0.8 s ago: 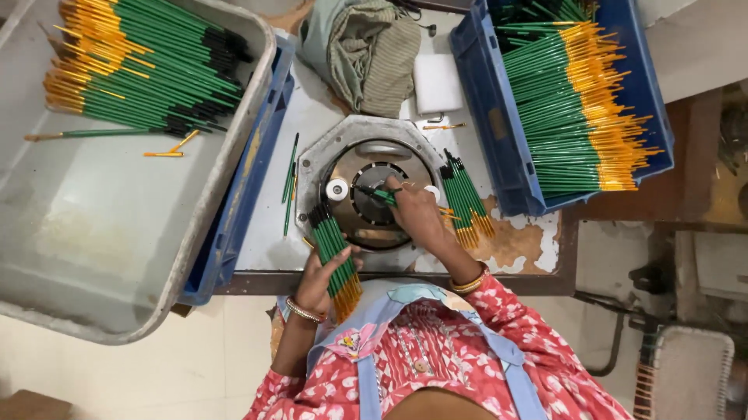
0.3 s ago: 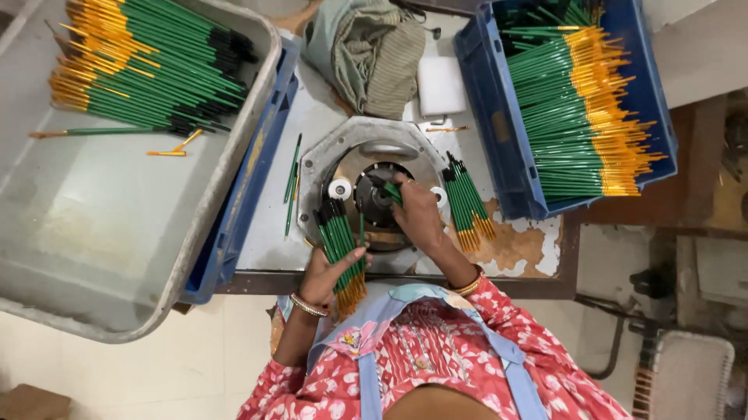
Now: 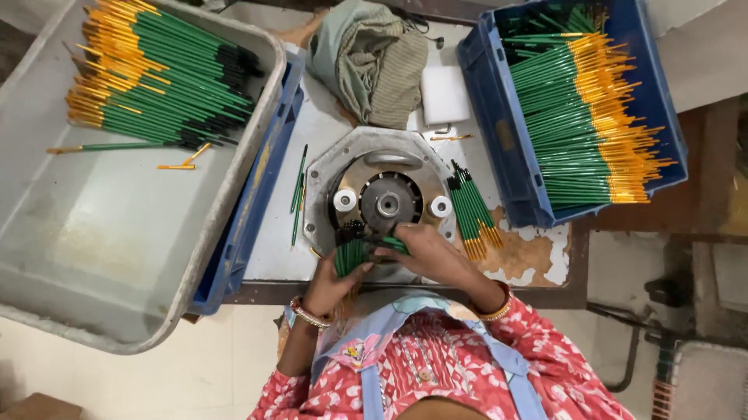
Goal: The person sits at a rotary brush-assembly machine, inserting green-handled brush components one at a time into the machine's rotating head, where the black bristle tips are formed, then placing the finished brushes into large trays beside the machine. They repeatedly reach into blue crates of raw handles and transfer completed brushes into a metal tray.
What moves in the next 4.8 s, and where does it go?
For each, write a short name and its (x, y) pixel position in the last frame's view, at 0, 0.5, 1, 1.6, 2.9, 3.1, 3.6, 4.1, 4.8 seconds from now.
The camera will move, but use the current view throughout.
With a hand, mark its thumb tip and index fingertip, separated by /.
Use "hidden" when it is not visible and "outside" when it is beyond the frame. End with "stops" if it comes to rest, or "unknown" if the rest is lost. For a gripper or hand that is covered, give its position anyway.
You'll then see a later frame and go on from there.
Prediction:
small bunch of green paintbrushes: (404, 247) (409, 211) (410, 208) (407, 215) (413, 215) (410, 213) (396, 257) (408, 212) (416, 234)
left hand: (366, 263)/(363, 249) (352, 252)/(351, 242) (360, 260)/(358, 250) (359, 261)/(358, 245) (360, 259)/(359, 248) (362, 262)/(360, 248) (371, 267)/(369, 255) (354, 259)/(350, 248) (365, 257)/(361, 247)
right hand: (381, 254)/(386, 237) (402, 214)/(397, 193) (402, 207)/(404, 186) (402, 221)/(395, 190) (408, 217)/(402, 196) (397, 214)/(397, 196) (375, 266)/(385, 246) (396, 214)/(396, 194) (406, 235)/(399, 212)

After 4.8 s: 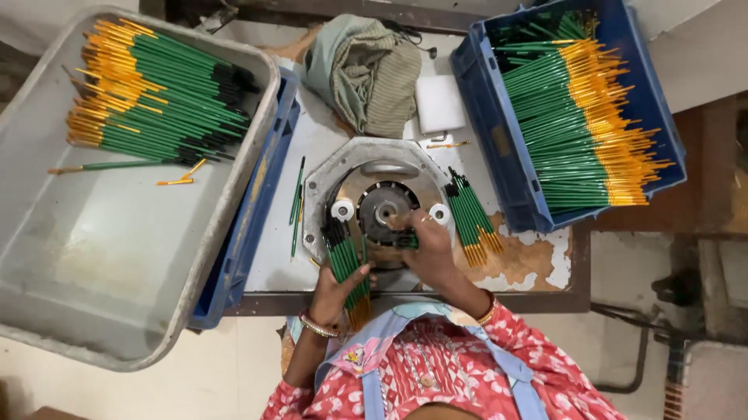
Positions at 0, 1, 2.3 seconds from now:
large bunch of green paintbrushes: (346, 264) (338, 271) (322, 285)
small bunch of green paintbrushes: (414, 241) (411, 222) hidden
left hand: (365, 266)/(361, 256) (352, 266)/(347, 250) (344, 271)/(336, 255)
right hand: (404, 243)/(395, 220) (405, 223)/(397, 200) (529, 144)/(544, 115)

